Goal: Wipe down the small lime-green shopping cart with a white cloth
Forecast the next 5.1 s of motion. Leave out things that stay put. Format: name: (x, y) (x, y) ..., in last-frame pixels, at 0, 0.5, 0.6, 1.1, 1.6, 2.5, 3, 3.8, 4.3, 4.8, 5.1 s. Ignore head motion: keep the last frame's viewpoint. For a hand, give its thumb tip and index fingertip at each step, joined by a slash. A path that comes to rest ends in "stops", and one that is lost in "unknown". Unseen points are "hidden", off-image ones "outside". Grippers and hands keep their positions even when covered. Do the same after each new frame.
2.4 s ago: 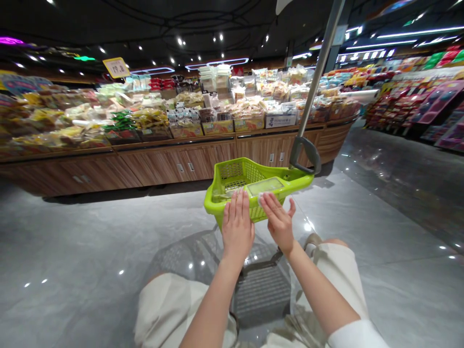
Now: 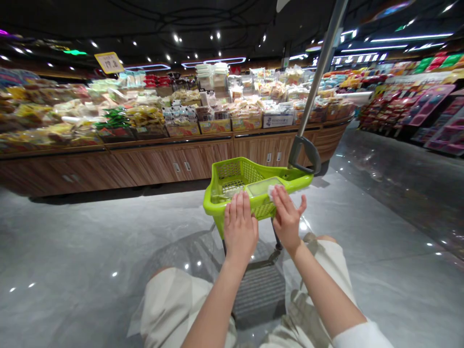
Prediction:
white cloth: (273, 192) (290, 188) (268, 195) (260, 199) (261, 198) (276, 187) (285, 182) (252, 193) (256, 198) (269, 197) (262, 199)
right hand: (277, 210)/(270, 190) (288, 207)/(289, 187) (273, 211)/(272, 192) (267, 215)/(258, 200) (270, 214)/(260, 200) (284, 196)/(269, 184) (290, 188)/(277, 180) (260, 206)/(246, 194) (267, 215)/(256, 199) (278, 212)/(265, 200) (272, 214)/(263, 200)

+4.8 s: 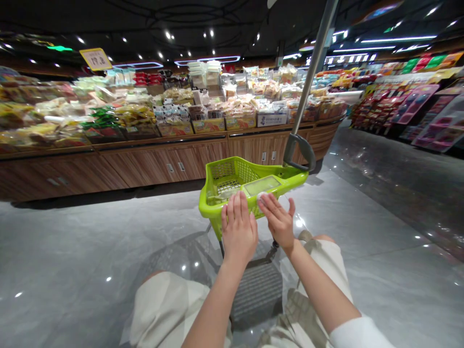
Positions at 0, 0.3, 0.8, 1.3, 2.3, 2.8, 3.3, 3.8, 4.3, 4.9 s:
white cloth: (261, 198) (254, 200) (259, 195) (277, 189) (277, 182) (279, 182) (274, 190) (252, 201) (250, 201) (275, 191)
right hand: (271, 213)/(257, 201) (265, 215)/(254, 201) (268, 211)/(256, 198) (283, 202)/(274, 187) (283, 191)/(270, 180) (284, 195)/(274, 178) (277, 207)/(273, 188) (262, 216)/(252, 205) (258, 219)/(249, 209) (280, 205)/(274, 191)

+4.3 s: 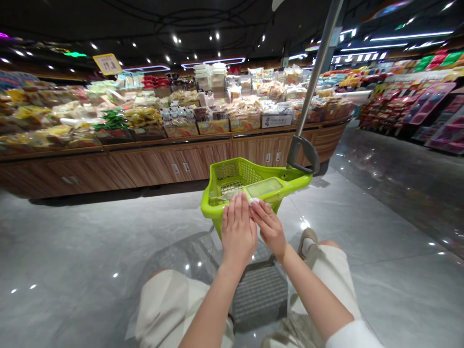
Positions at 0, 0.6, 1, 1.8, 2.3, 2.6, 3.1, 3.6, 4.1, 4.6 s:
white cloth: (254, 202) (279, 192) (261, 197) (257, 192) (257, 190) (275, 185) (281, 191) (279, 190) (254, 198) (253, 195)
right hand: (262, 221)/(252, 210) (284, 207)/(278, 193) (272, 213)/(261, 199) (265, 208)/(252, 190) (264, 205)/(253, 188) (284, 196)/(269, 182) (283, 208)/(280, 190) (278, 208)/(282, 190) (262, 214)/(257, 197) (267, 208)/(247, 195)

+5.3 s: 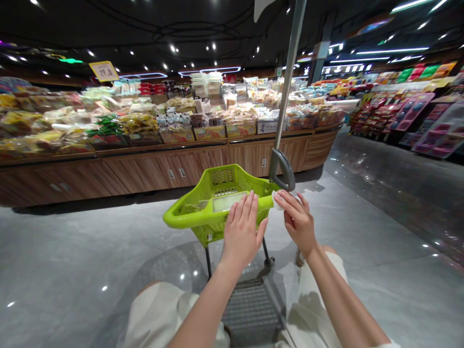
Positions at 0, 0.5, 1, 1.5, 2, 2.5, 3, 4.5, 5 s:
white cloth: (276, 199) (259, 205) (280, 197) (269, 208) (267, 200) (262, 201) (271, 200) (277, 198) (263, 201)
right hand: (283, 211)/(270, 197) (267, 222)/(264, 205) (280, 217)/(278, 198) (272, 223)/(271, 207) (271, 215)/(265, 198) (268, 217)/(264, 198) (274, 216)/(272, 197) (277, 215)/(273, 198) (270, 217)/(264, 199)

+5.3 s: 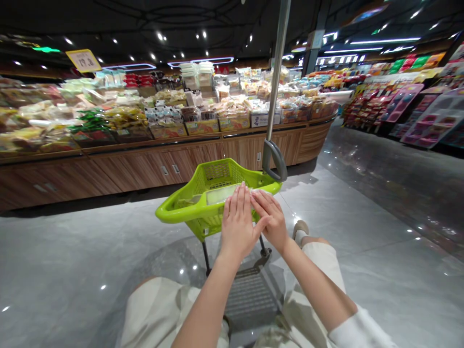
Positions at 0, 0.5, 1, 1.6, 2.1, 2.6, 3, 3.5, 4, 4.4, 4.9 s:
small lime-green shopping cart: (219, 194) (218, 194) (217, 195) (218, 195) (218, 194) (218, 194) (218, 194) (216, 194) (212, 196) (194, 196) (176, 203)
white cloth: (254, 194) (265, 190) (253, 195) (253, 195) (271, 189) (253, 195) (260, 195) (280, 195) (268, 191) (214, 210) (188, 209)
left hand: (267, 214)/(250, 188) (267, 215)/(249, 187) (267, 214)/(249, 187) (266, 214)/(248, 188) (267, 215)/(247, 187) (266, 214)/(248, 187) (268, 214)/(250, 188) (271, 220)/(250, 191) (233, 231)/(224, 206) (161, 216)/(170, 202) (181, 241)/(154, 226)
right hand: (259, 212)/(254, 195) (267, 207)/(264, 189) (257, 214)/(253, 197) (259, 213)/(257, 196) (268, 208)/(269, 190) (258, 213)/(256, 198) (262, 212)/(259, 198) (278, 206)/(285, 189) (269, 201)/(261, 187) (223, 227)/(212, 207) (195, 224)/(184, 206)

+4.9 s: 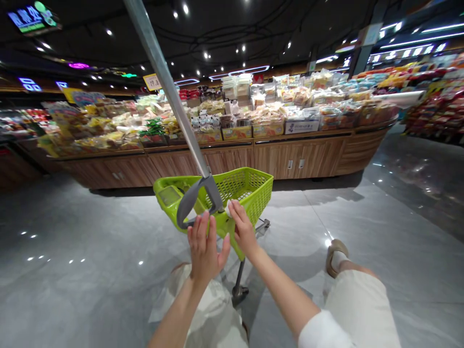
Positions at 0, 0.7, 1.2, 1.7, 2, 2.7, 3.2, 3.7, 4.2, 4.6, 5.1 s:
small lime-green shopping cart: (226, 201) (223, 206) (251, 210) (264, 214) (264, 213) stops
white cloth: (230, 208) (222, 210) (256, 217) (278, 222) (252, 218) (248, 212) (247, 211) (265, 217) (287, 220) (251, 216) (248, 216)
left hand: (226, 235)/(213, 218) (226, 228)/(219, 206) (235, 232)/(230, 212) (246, 231)/(241, 212) (245, 229)/(244, 209) stops
right hand: (234, 223)/(227, 204) (227, 216)/(217, 213) (266, 229)/(254, 213) (289, 236)/(277, 218) (262, 233)/(252, 212) (255, 231)/(244, 210) (252, 228)/(242, 209) (272, 232)/(262, 211) (293, 232)/(285, 214) (259, 230)/(247, 211) (257, 232)/(247, 212)

